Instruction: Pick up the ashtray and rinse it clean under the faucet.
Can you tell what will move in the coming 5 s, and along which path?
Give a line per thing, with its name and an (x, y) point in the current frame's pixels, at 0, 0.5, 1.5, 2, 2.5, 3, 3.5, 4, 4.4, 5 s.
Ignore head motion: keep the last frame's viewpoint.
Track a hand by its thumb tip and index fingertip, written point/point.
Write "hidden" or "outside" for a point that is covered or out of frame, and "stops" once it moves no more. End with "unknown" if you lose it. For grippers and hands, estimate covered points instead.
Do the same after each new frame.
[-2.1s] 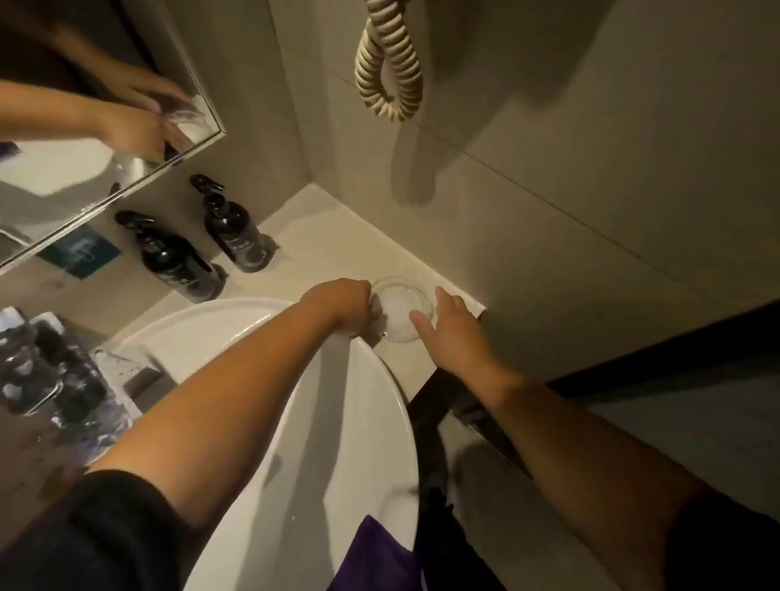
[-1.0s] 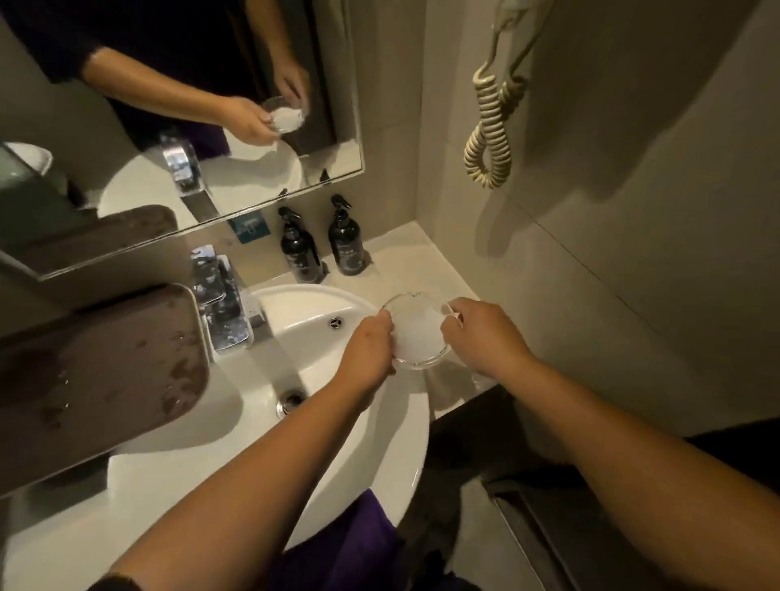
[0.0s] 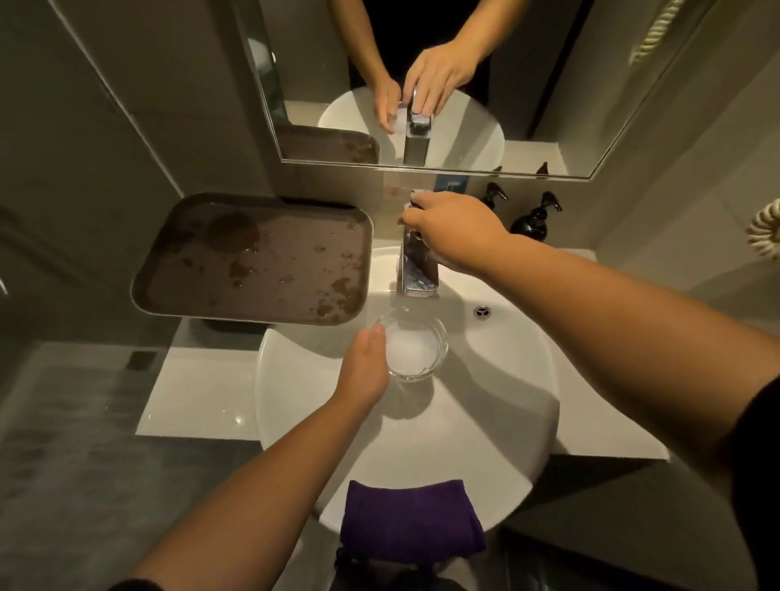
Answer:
clear glass ashtray: (411, 344) (418, 339) (417, 333) (419, 329) (416, 333) (417, 338) (421, 334) (424, 336) (427, 362) (425, 337)
left hand: (379, 323)/(392, 341) (385, 318)/(398, 327) (382, 313)/(397, 327) (386, 311)/(402, 328) (390, 328)/(399, 329) (388, 331)/(396, 336) (391, 327)/(398, 340) (393, 318)/(399, 333) (411, 323)/(403, 348) (400, 318)/(405, 331)
right hand: (432, 231)/(408, 215) (437, 229)/(406, 216) (432, 225)/(404, 214) (433, 224)/(400, 210) (429, 335)/(423, 336) (442, 327)/(441, 342) (445, 325)/(435, 336) (441, 331)/(431, 334) (439, 334)/(430, 343) (446, 324)/(439, 332)

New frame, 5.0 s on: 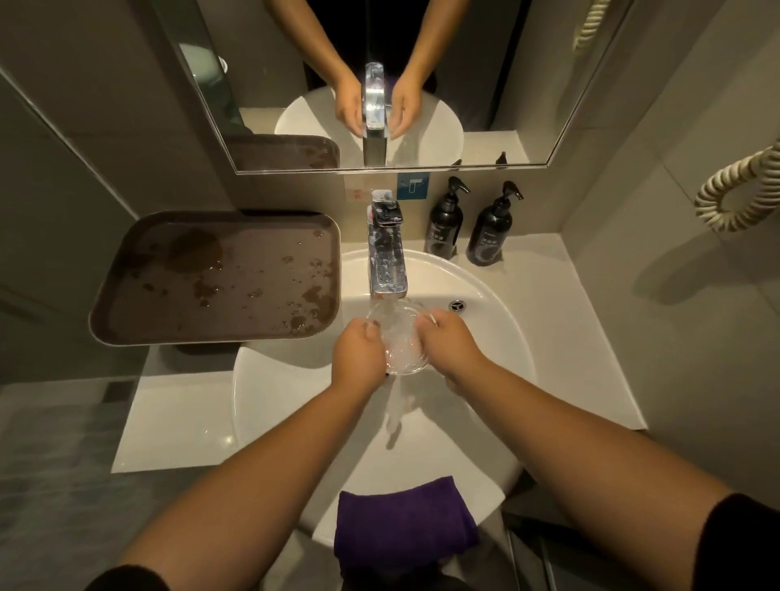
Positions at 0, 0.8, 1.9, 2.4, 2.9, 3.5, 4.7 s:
clear glass ashtray: (401, 338) (402, 371) (398, 339) (392, 350) (387, 354) (381, 355) (392, 357)
left hand: (374, 321)/(381, 334) (389, 341)/(384, 361) (389, 354)/(393, 310) (366, 307)/(374, 342) (363, 332)/(373, 350) (354, 332)/(357, 346) (374, 300)/(374, 330)
right hand: (420, 322)/(415, 332) (407, 349)/(409, 362) (406, 327)/(395, 322) (380, 340)/(384, 320) (404, 322)/(404, 332) (394, 319)/(391, 330) (385, 314)/(386, 324)

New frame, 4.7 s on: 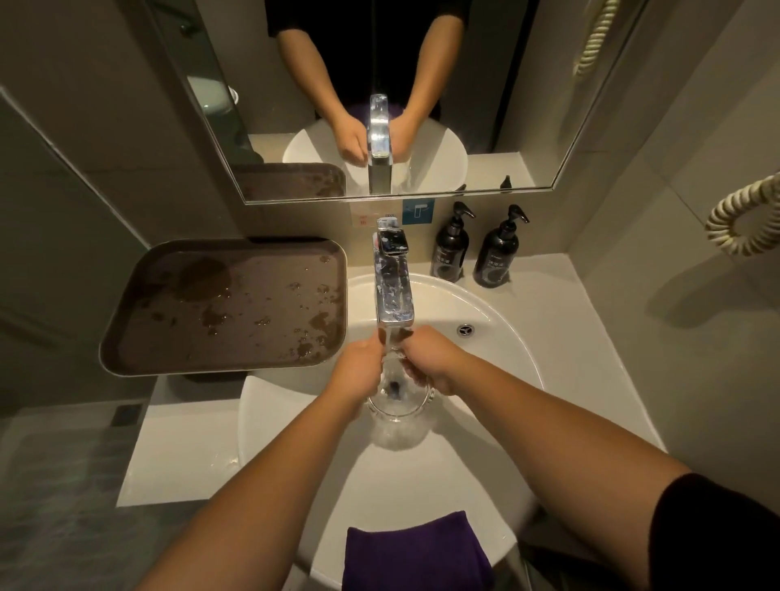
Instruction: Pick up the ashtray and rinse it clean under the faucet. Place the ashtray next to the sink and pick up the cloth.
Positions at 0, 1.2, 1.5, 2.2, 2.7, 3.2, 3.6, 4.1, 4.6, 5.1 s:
clear glass ashtray: (400, 385) (394, 366) (403, 375) (397, 373) (393, 379) (408, 405) (355, 402) (199, 442) (156, 450) (176, 445)
left hand: (380, 327)/(381, 358) (365, 343)/(374, 353) (376, 325)/(391, 349) (365, 357)/(374, 365) (356, 357)/(360, 372) (376, 370)/(379, 397) (316, 394)/(322, 392) (141, 457)/(159, 460) (109, 455)/(120, 455) (130, 454)/(135, 446)
right hand: (392, 341)/(393, 352) (406, 330)/(406, 342) (398, 324)/(399, 343) (438, 280)/(438, 302) (375, 301)/(377, 248) (424, 358)/(403, 407) (390, 401)/(372, 384) (227, 414)/(235, 417) (183, 437)/(188, 416) (199, 442)/(203, 413)

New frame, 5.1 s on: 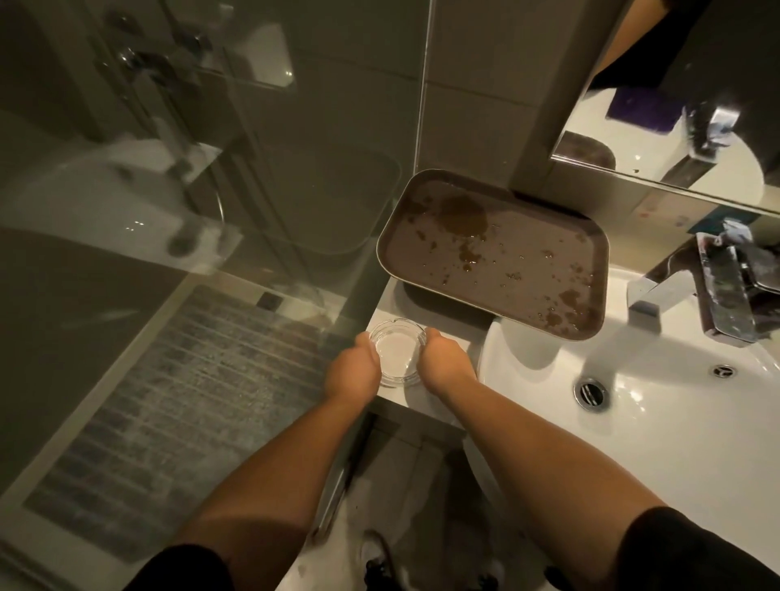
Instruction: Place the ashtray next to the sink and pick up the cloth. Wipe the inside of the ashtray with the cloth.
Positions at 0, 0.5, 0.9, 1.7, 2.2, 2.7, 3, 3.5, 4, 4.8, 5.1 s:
purple cloth: (607, 563) (607, 563) (607, 563) (607, 563) (596, 551) (607, 557) (590, 506) (477, 379) (389, 353) (401, 370) (404, 373)
left hand: (367, 343)/(362, 337) (375, 340)/(359, 343) (437, 378)/(425, 335) (663, 588)/(652, 503) outside/(613, 563) outside/(634, 587) (599, 518)/(597, 501) (406, 368)/(412, 377) (354, 359)/(359, 365) (377, 344)/(369, 346) (381, 343)/(371, 351)
right hand: (419, 360)/(423, 335) (425, 362)/(436, 334) (472, 375)/(479, 347) outside/(716, 554) outside/(638, 585) outside (676, 569)/(652, 554) (491, 378)/(474, 360) (417, 371)/(394, 358) (407, 399)/(404, 371) (420, 401)/(407, 377)

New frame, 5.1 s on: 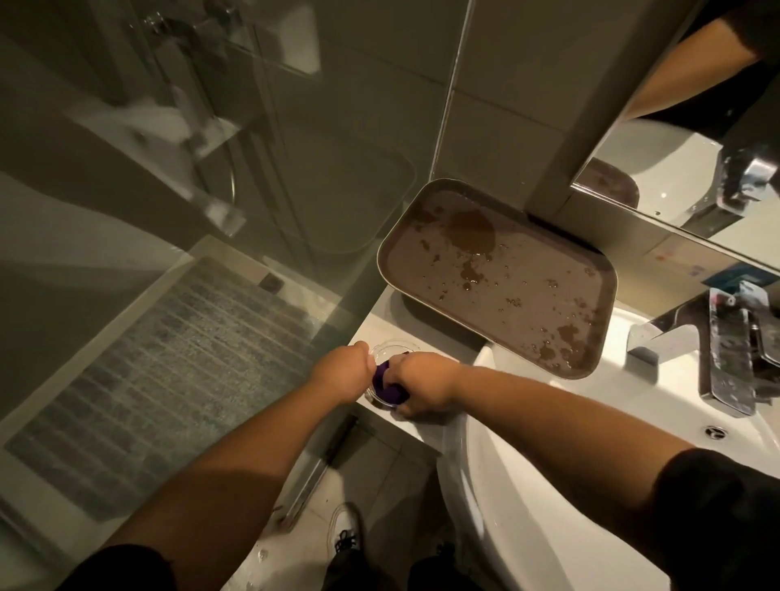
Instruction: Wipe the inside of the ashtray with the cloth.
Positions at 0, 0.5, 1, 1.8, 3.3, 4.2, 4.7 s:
purple cloth: (389, 381) (388, 381) (395, 371) (390, 371) stops
right hand: (398, 415)/(389, 388) (394, 408)/(390, 389) (411, 399)/(394, 377) (395, 400)/(391, 379) (398, 395)/(393, 377) stops

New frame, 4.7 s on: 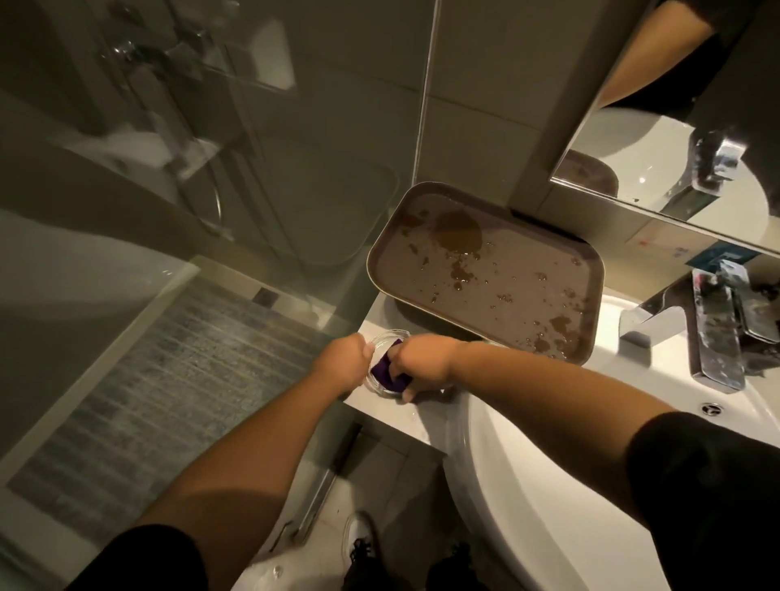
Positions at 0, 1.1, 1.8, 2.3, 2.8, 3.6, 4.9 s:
clear glass ashtray: (391, 363) (393, 364) (391, 367) (387, 366) (387, 367) (389, 368) (411, 430)
purple cloth: (388, 372) (379, 370) (378, 372) (383, 372) (385, 372) (386, 366) (614, 561)
left hand: (366, 342)/(358, 356) (361, 349)/(354, 354) (361, 346)/(352, 352) (361, 345)/(352, 352) (360, 345)/(354, 360) (360, 349)/(356, 364) (591, 471)/(584, 469)
right hand: (402, 399)/(396, 379) (373, 397)/(383, 389) (373, 398)/(384, 389) (394, 404)/(394, 385) (400, 400)/(394, 385) (382, 385)/(388, 378) (652, 561)/(636, 549)

